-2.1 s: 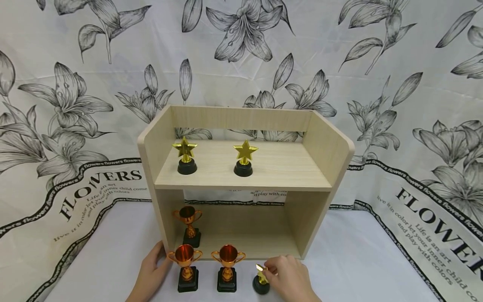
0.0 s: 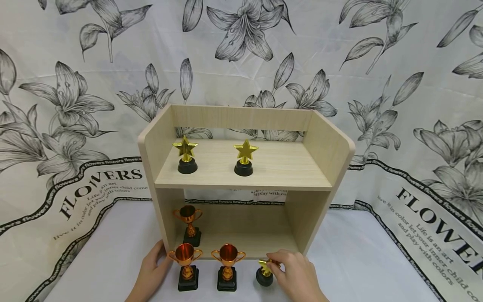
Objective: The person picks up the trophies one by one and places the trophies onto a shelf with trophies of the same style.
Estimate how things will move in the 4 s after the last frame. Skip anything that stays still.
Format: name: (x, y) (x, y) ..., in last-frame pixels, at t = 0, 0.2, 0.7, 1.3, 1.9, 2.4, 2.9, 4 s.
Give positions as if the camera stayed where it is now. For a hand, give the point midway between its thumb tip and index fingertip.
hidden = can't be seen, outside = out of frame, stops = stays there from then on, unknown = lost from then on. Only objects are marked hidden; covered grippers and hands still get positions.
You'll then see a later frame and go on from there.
gold star trophy with round black base: (265, 273) (265, 271) (265, 269) (266, 268) (266, 267) (268, 266) (269, 266) (272, 265)
right hand: (272, 260) (273, 259) (273, 256) (275, 255) (276, 255) (277, 254) (277, 254) (280, 251)

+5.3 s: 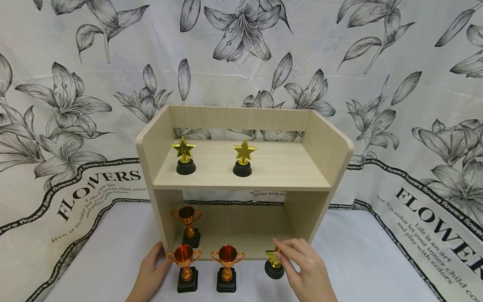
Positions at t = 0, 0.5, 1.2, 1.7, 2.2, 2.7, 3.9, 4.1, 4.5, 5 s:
gold star trophy with round black base: (275, 263) (278, 260) (280, 256) (281, 254) (282, 250) (283, 247) (285, 241) (284, 240) (286, 238) (287, 234)
right hand: (281, 247) (285, 244) (287, 241) (289, 238) (289, 235) (291, 232) (293, 223) (293, 222) (294, 221) (295, 217)

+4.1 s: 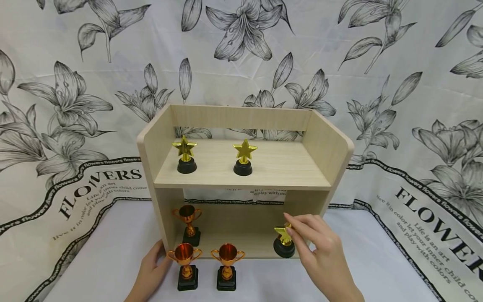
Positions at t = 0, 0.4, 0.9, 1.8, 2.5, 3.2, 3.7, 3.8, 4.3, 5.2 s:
gold star trophy with round black base: (285, 239) (286, 237) (287, 233) (288, 224) (290, 217) (293, 206) (296, 196) (296, 195) (298, 185) (298, 166)
right hand: (293, 221) (294, 220) (295, 216) (296, 208) (297, 199) (302, 188) (304, 178) (305, 176) (307, 166) (305, 147)

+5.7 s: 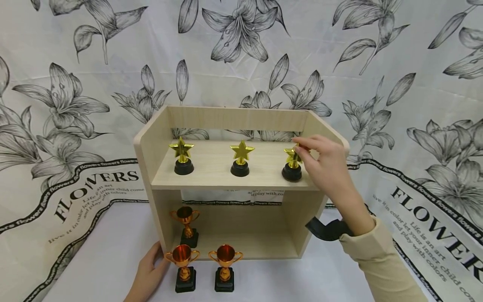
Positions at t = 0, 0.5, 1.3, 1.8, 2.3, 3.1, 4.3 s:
right hand: (302, 143) (302, 141) (302, 140) (304, 140) (303, 149) (301, 175) (286, 211)

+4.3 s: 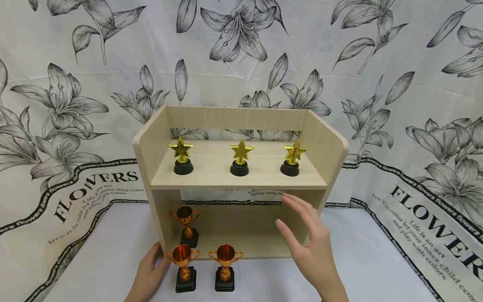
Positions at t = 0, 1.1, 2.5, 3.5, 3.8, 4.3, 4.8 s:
right hand: (286, 210) (256, 222) (230, 246) (227, 251) (226, 252) (228, 250) (229, 247)

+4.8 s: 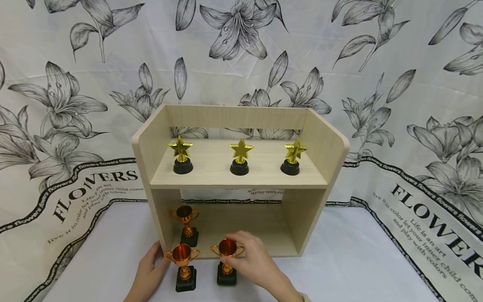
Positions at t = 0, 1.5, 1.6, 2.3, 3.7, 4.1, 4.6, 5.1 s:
copper cup trophy with square black base: (227, 261) (230, 245) (230, 244) (232, 236) (234, 225) stops
right hand: (229, 246) (233, 231) (234, 230) (236, 222) (238, 210) stops

